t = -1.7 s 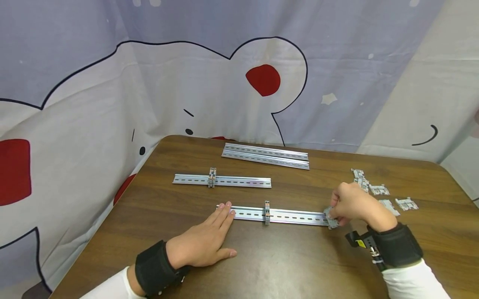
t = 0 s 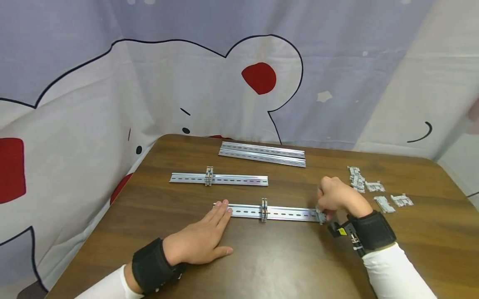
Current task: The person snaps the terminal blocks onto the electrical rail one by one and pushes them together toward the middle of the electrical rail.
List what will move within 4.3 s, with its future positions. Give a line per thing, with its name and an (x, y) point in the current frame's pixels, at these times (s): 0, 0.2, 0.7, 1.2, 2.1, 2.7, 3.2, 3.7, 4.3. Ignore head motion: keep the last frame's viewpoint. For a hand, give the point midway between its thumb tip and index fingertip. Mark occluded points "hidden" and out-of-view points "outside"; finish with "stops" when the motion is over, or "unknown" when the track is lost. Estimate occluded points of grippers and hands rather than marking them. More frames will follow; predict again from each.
gray terminal block: (320, 216) (321, 216) (321, 213) (321, 213) (310, 212) (291, 211) (280, 211) (271, 210) (268, 210)
right hand: (318, 205) (317, 207) (319, 210) (319, 211) (308, 210) (289, 210) (277, 209) (269, 208) (266, 209)

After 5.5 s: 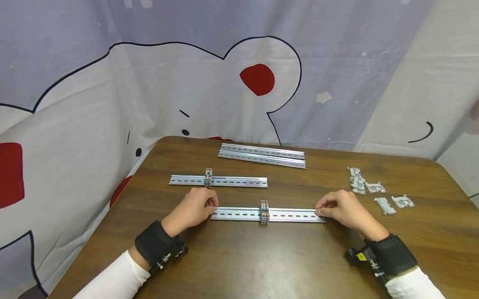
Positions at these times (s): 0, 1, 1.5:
gray terminal block: (267, 213) (267, 194) (266, 194)
slotted metal rail: (267, 215) (268, 196) (268, 196)
left hand: (215, 206) (219, 185) (219, 160)
right hand: (312, 209) (310, 193) (308, 181)

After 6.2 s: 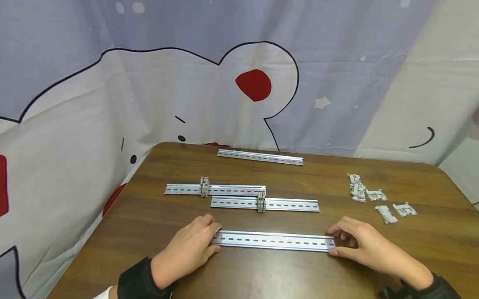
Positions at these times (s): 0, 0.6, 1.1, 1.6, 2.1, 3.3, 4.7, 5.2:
gray terminal block: (386, 214) (386, 213) (385, 213) (381, 215) (370, 223) (335, 238) stops
left hand: (219, 237) (231, 256) (233, 261) unknown
right hand: (325, 239) (376, 212) (380, 212) (375, 211) (363, 216) (330, 228) (324, 227) (327, 230)

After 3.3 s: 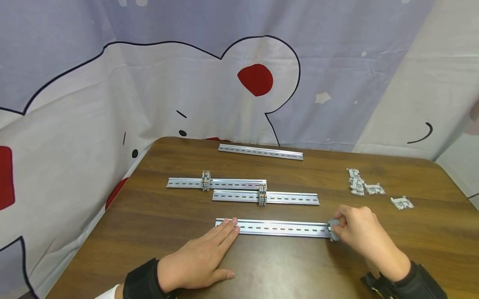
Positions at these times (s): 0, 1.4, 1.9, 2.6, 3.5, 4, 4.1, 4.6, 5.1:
gray terminal block: (334, 230) (332, 229) (331, 229) (324, 228) (291, 227) (271, 225) stops
right hand: (330, 221) (323, 219) (327, 223) (321, 221) (288, 221) (269, 220) (267, 220) (265, 220) (285, 197)

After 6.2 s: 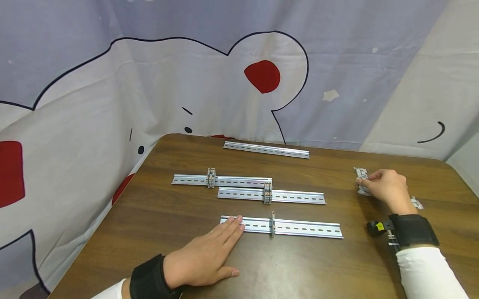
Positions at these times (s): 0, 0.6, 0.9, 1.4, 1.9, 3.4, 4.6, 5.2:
gray terminal block: (363, 181) (363, 181) (363, 181) (360, 184) (356, 182) (344, 232) (337, 230) (336, 229)
right hand: (358, 181) (361, 180) (359, 181) (355, 178) (350, 177) (336, 224) (339, 218) (331, 218)

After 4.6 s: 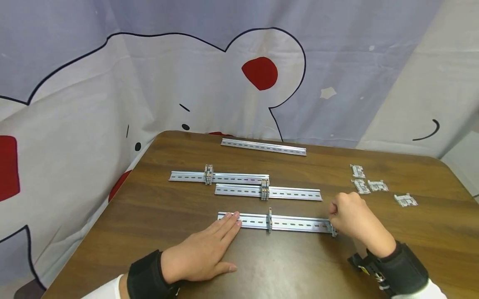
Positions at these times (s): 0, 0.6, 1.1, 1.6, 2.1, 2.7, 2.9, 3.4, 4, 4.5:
gray terminal block: (333, 226) (332, 225) (333, 224) (332, 224) (318, 222) (301, 222) (297, 221) (288, 220) (276, 220) (273, 220)
right hand: (334, 214) (327, 214) (330, 217) (329, 218) (315, 216) (299, 215) (295, 215) (285, 215) (273, 214) (271, 214)

